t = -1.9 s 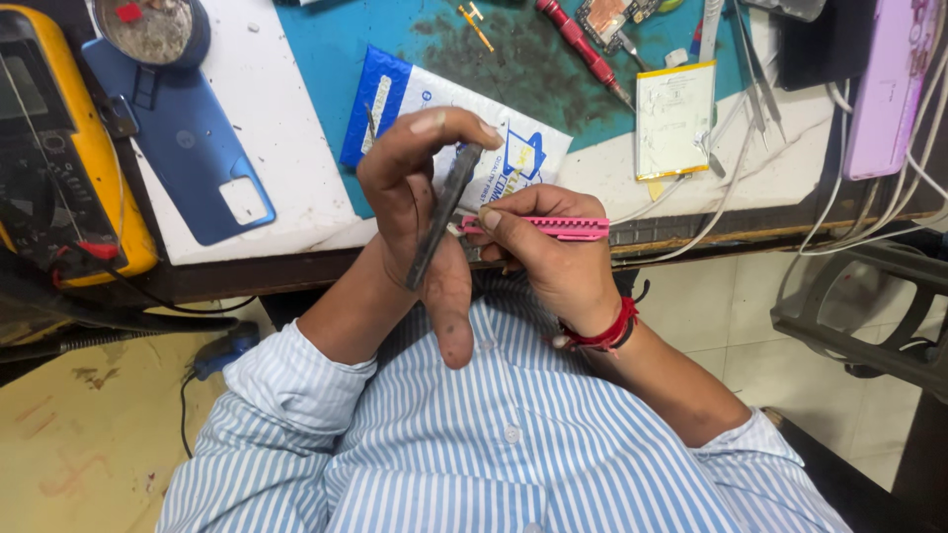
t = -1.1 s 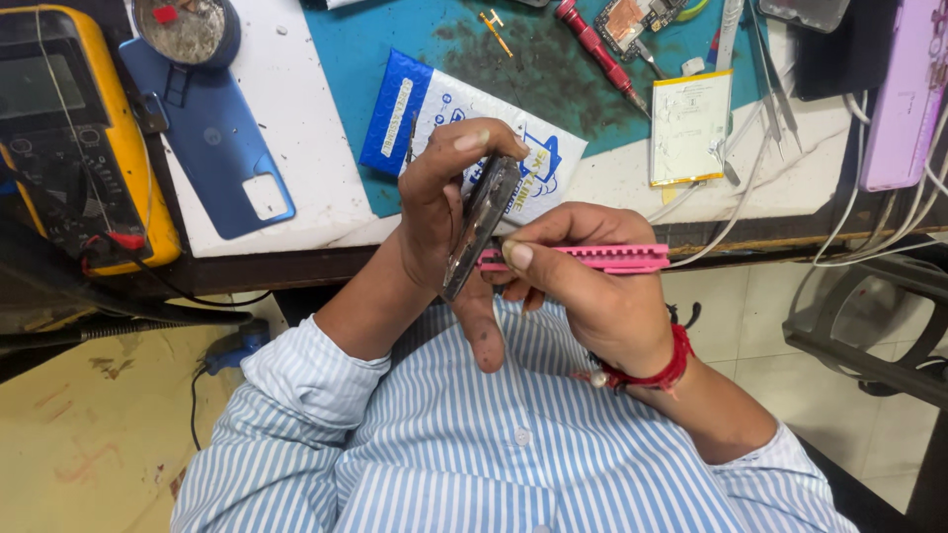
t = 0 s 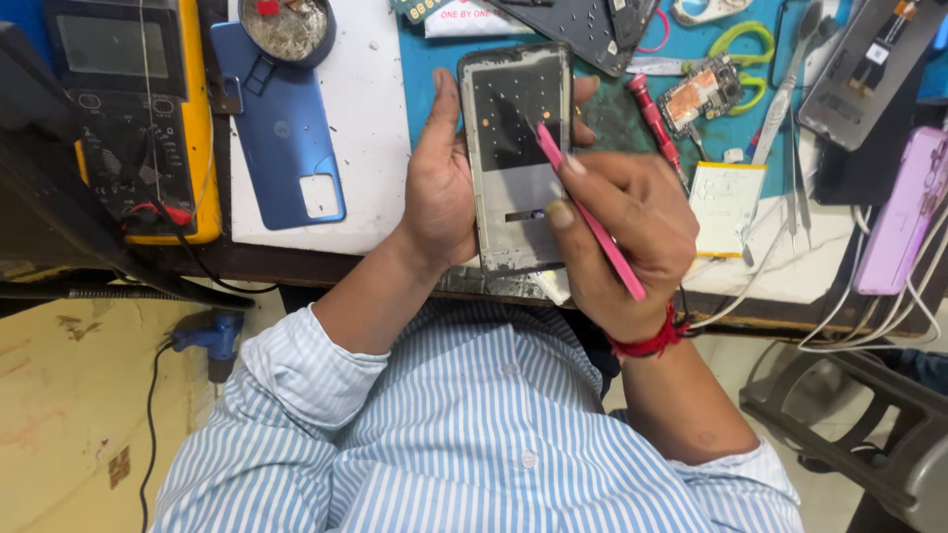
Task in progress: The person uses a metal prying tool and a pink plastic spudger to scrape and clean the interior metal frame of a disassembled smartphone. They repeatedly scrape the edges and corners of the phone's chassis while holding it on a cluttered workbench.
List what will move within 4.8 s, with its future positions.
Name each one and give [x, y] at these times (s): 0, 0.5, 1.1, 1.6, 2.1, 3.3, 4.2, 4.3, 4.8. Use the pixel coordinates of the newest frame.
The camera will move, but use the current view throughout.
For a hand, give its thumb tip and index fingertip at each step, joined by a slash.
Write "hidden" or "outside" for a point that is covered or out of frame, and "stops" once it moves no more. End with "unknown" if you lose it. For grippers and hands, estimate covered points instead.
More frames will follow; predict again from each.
pink utility knife scraper: [591, 212] [580, 134] [569, 132] [569, 148] [572, 284] [567, 335] [641, 196] [637, 235] [678, 156]
left hand: [438, 75]/[562, 80] [450, 84]/[541, 84] [446, 85]/[530, 85] [446, 80]/[555, 85] [446, 73]/[574, 90] [432, 70]/[559, 71] [459, 104]/[561, 97] [455, 109]/[557, 100] [458, 105]/[562, 91]
right hand: [563, 202]/[571, 165] [539, 109]/[550, 91] [527, 112]/[540, 90] [524, 129]/[531, 115] [534, 278]/[533, 259] [533, 347]/[535, 297] [614, 176]/[617, 168] [608, 211]/[613, 211] [659, 140]/[662, 124]

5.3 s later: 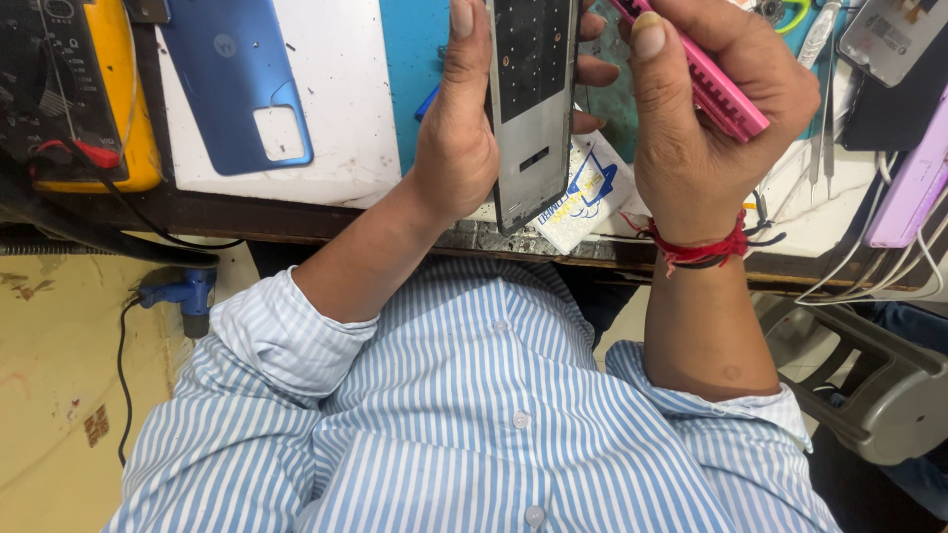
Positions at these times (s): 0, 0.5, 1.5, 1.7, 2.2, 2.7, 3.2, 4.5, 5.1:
black and silver smartphone chassis: [530, 107] [531, 105] [519, 98] [516, 99] [521, 98] [524, 102] [518, 96] [530, 143] [531, 144]
pink utility knife scraper: [692, 62] [684, 61] [641, 189] [635, 216] [655, 197] [646, 168] [684, 252] [642, 219] [830, 71]
left hand: [454, 30]/[570, 16] [450, 28]/[571, 12] [424, 22]/[559, 6] [425, 28]/[557, 8] [435, 8]/[568, 5] [457, 13]/[581, 15] [441, 11]/[573, 14] [396, 131]/[305, 25] [562, 268]/[568, 171]
right hand: [650, 34]/[654, 12] [647, 33]/[657, 12] [612, 162]/[618, 159] [609, 190]/[613, 182] [615, 179]/[634, 160] [610, 157]/[618, 127] [622, 221]/[621, 217] [567, 225]/[641, 148] unknown

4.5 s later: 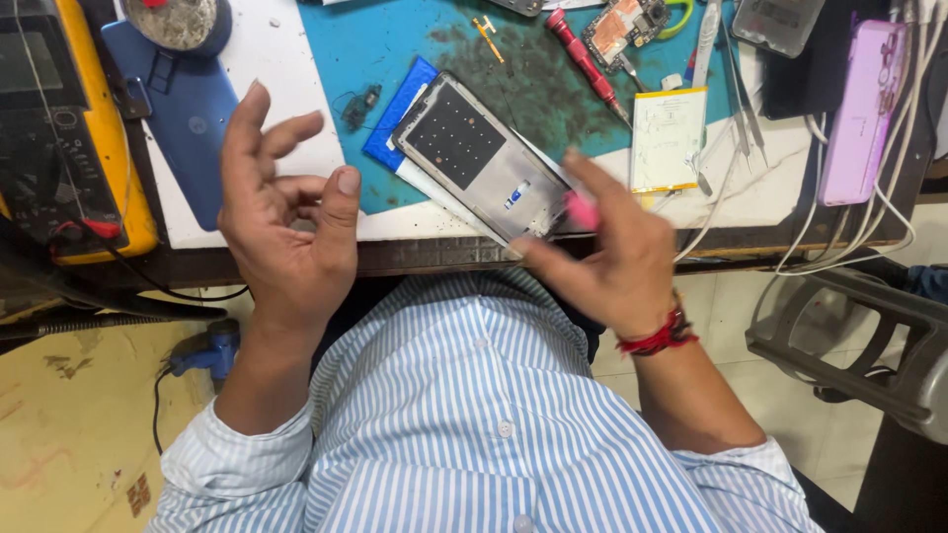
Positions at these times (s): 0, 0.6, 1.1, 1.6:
pink utility knife scraper: [582, 210] [721, 52] stops
small translucent cleaning brush: hidden hidden [624, 150] [529, 160]
left hand: [356, 171]/[266, 97] [535, 272]/[522, 182] [535, 262]/[508, 180] [540, 268]/[514, 192]

